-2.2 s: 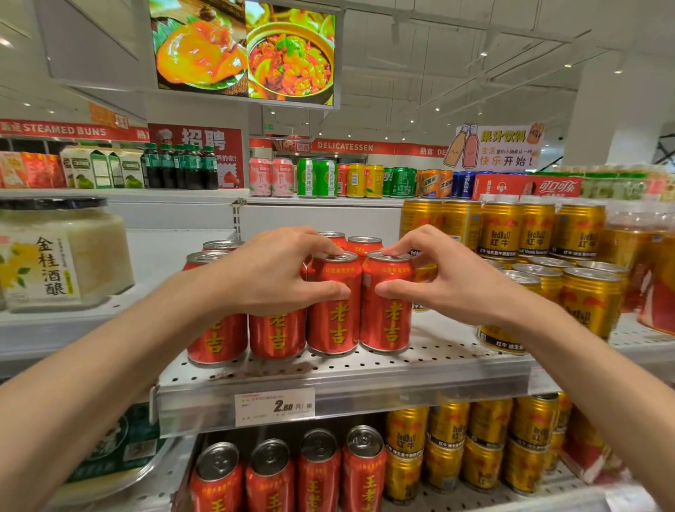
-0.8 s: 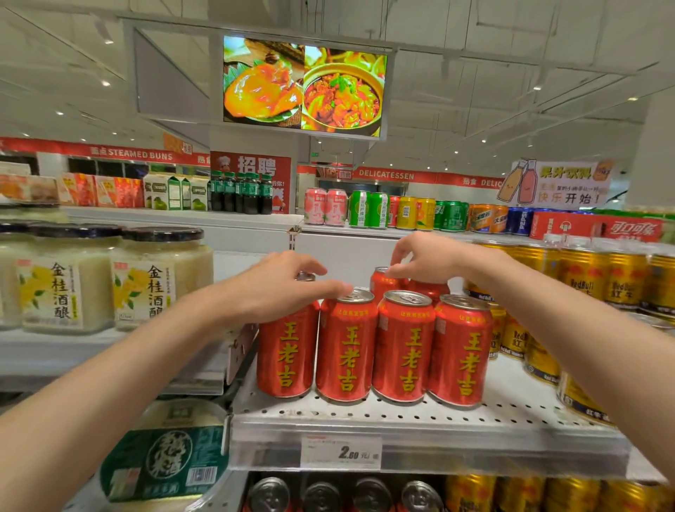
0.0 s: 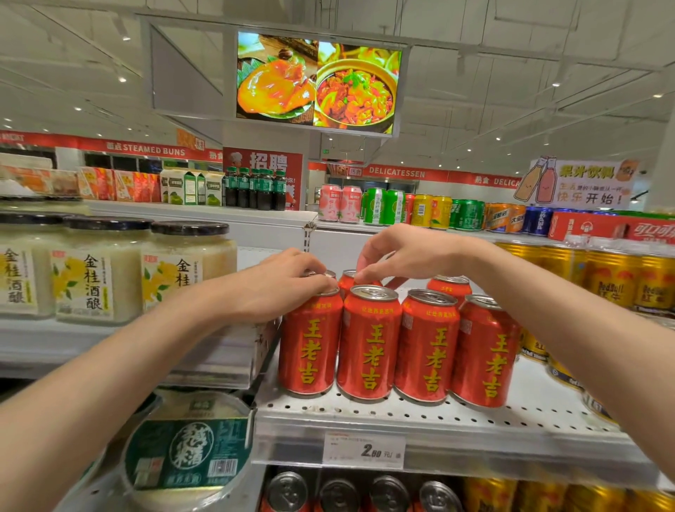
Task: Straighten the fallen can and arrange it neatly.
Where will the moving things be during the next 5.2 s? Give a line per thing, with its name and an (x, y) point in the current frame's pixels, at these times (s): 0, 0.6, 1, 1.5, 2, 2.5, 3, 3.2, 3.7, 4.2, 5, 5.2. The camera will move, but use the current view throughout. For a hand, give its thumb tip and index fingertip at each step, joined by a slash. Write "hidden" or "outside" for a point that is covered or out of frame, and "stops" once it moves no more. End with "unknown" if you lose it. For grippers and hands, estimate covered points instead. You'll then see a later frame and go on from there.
red herbal tea can: (355, 285) (370, 287) stops
red herbal tea can: (449, 290) (448, 287) (405, 286) stops
gold Red Bull can: (633, 380) (633, 380) (633, 380) (633, 380) (633, 380) (633, 380) (633, 380) (633, 380) (633, 380) (637, 381) (568, 368) (571, 368)
left hand: (339, 276)/(334, 272) (375, 279)/(372, 274) (374, 280)/(372, 277) (392, 281)/(382, 279) (408, 320)/(383, 287) (401, 334)/(394, 291) (379, 505)/(385, 473) outside/(445, 493) (672, 475)/(661, 444) outside/(645, 320) (613, 384)/(584, 315) (620, 393)/(578, 313)
right hand: (354, 274)/(360, 275) (428, 287)/(433, 276) (397, 280)/(392, 269) (445, 276)/(435, 277) (441, 332)/(434, 298) (476, 343)/(490, 285) outside outside outside outside (657, 353)/(627, 309) (601, 345)/(597, 320)

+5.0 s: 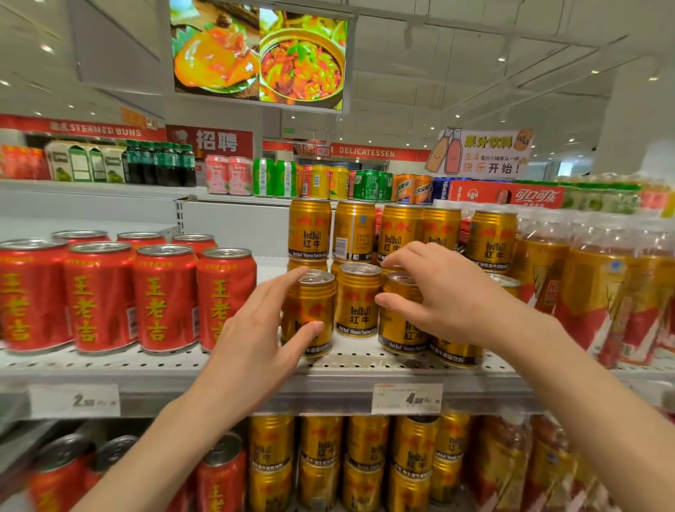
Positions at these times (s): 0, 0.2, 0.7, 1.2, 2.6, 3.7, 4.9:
gold Red Bull can: (359, 300) (357, 299) (360, 264) (315, 242) stops
gold Red Bull can: (404, 315) (405, 316) (405, 316) (405, 316) (406, 314) (370, 313) hidden
gold Red Bull can: (459, 336) (459, 336) (459, 336) (459, 336) (459, 336) (461, 322) (420, 316)
gold Red Bull can: (501, 290) (501, 290) (501, 290) (501, 290) (501, 290) hidden (499, 313)
left hand: (323, 323)/(308, 261) (326, 331)/(297, 258) (326, 325)/(297, 260) (315, 318)/(282, 259) (321, 297)/(297, 244) (354, 317)/(353, 275) (452, 311)/(433, 273)
right hand: (372, 293)/(375, 256) (345, 291)/(362, 270) (349, 245)/(368, 224) (307, 212)/(330, 198) (372, 274)/(371, 248) (434, 310)/(434, 270) (470, 307)/(464, 266)

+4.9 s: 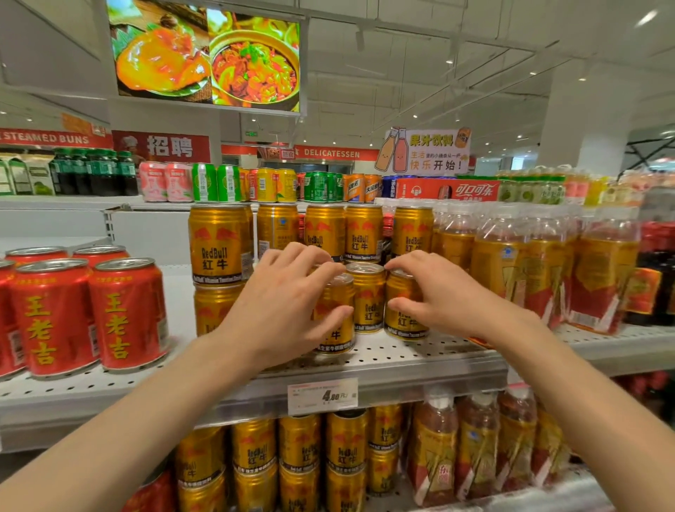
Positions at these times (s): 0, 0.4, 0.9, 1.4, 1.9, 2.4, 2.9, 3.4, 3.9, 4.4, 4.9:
gold Red Bull can: hidden hidden hidden (273, 293) (273, 293) (274, 305) (274, 315) stops
gold Red Bull can: (332, 314) (331, 315) (331, 314) (337, 315) (334, 326) (276, 313) (324, 319) (324, 315) (329, 310) stops
gold Red Bull can: (365, 297) (365, 297) (376, 306) stops
gold Red Bull can: (406, 304) (425, 306) (425, 306) (427, 304) (426, 308) (376, 311) (422, 296) (422, 296) (422, 296) (422, 309) (421, 306)
left hand: (354, 306)/(344, 269) (357, 306)/(355, 273) (353, 319)/(358, 266) (384, 314)/(384, 252) (393, 313)/(389, 264) (293, 312)/(284, 285) (236, 325)/(184, 258) (239, 321)/(200, 256) (239, 325)/(206, 263) (241, 323)/(213, 265) (241, 324)/(211, 269)
right hand: (384, 300)/(381, 261) (382, 284)/(382, 248) (370, 296)/(383, 280) (408, 297)/(400, 262) (419, 292)/(404, 267) (346, 291)/(344, 263) (265, 307)/(268, 268) (289, 310)/(289, 265) (340, 318)/(343, 258) (385, 318)/(407, 256) (383, 321)/(411, 265)

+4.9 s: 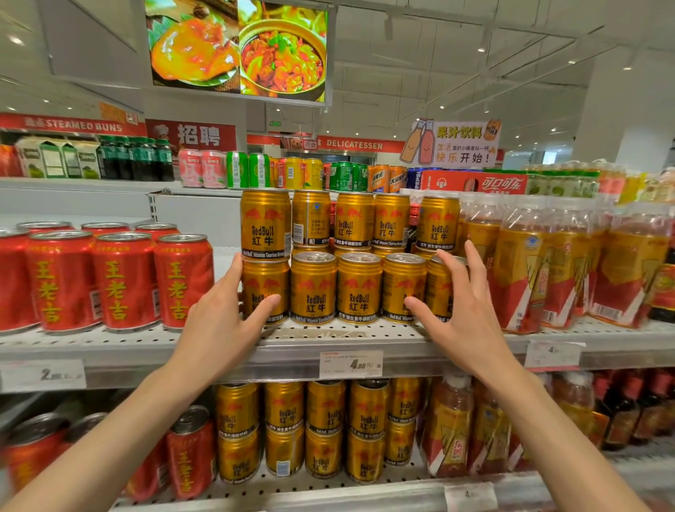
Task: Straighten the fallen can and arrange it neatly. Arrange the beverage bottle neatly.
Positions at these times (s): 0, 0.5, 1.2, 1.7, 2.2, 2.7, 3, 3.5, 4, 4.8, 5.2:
left hand: (281, 295)/(256, 245) (289, 356)/(280, 324) (381, 462)/(380, 443) (544, 433)/(536, 412) (566, 343)/(562, 320) (569, 272)/(513, 220) (552, 275)/(499, 223) (550, 269)/(492, 219) (537, 267)/(485, 225) unknown
right hand: (409, 300)/(438, 250) (408, 380)/(426, 331) (483, 481)/(481, 465) (606, 438)/(599, 427) (629, 356)/(621, 339) (577, 276)/(585, 242) (575, 278)/(579, 248) (570, 279)/(577, 251) (566, 280)/(577, 252) (564, 284)/(566, 259) (646, 259)/outside

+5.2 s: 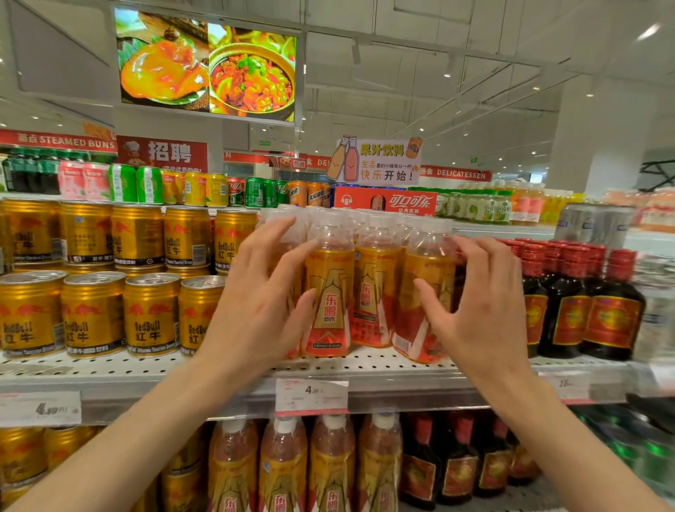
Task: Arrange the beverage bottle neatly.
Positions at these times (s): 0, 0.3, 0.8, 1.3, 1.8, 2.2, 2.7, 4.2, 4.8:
amber energy drink bottle: (425, 291) (426, 291) (432, 295) (432, 295) (432, 295) (430, 289) (428, 286) (376, 286) (376, 287)
left hand: (314, 292)/(314, 237) (351, 272)/(347, 217) (350, 274)/(344, 214) (349, 274)/(345, 213) (349, 272)/(344, 213) (349, 273)/(344, 215) (348, 272)/(344, 213) (298, 295)/(263, 255) (302, 296)/(248, 247)
right hand: (421, 284)/(461, 241) (408, 292)/(461, 237) (380, 268)/(404, 207) (376, 281)/(372, 206) (372, 274)/(370, 201) (409, 254)/(436, 197) (412, 257)/(433, 201) (358, 307)/(403, 261) (362, 303)/(407, 263)

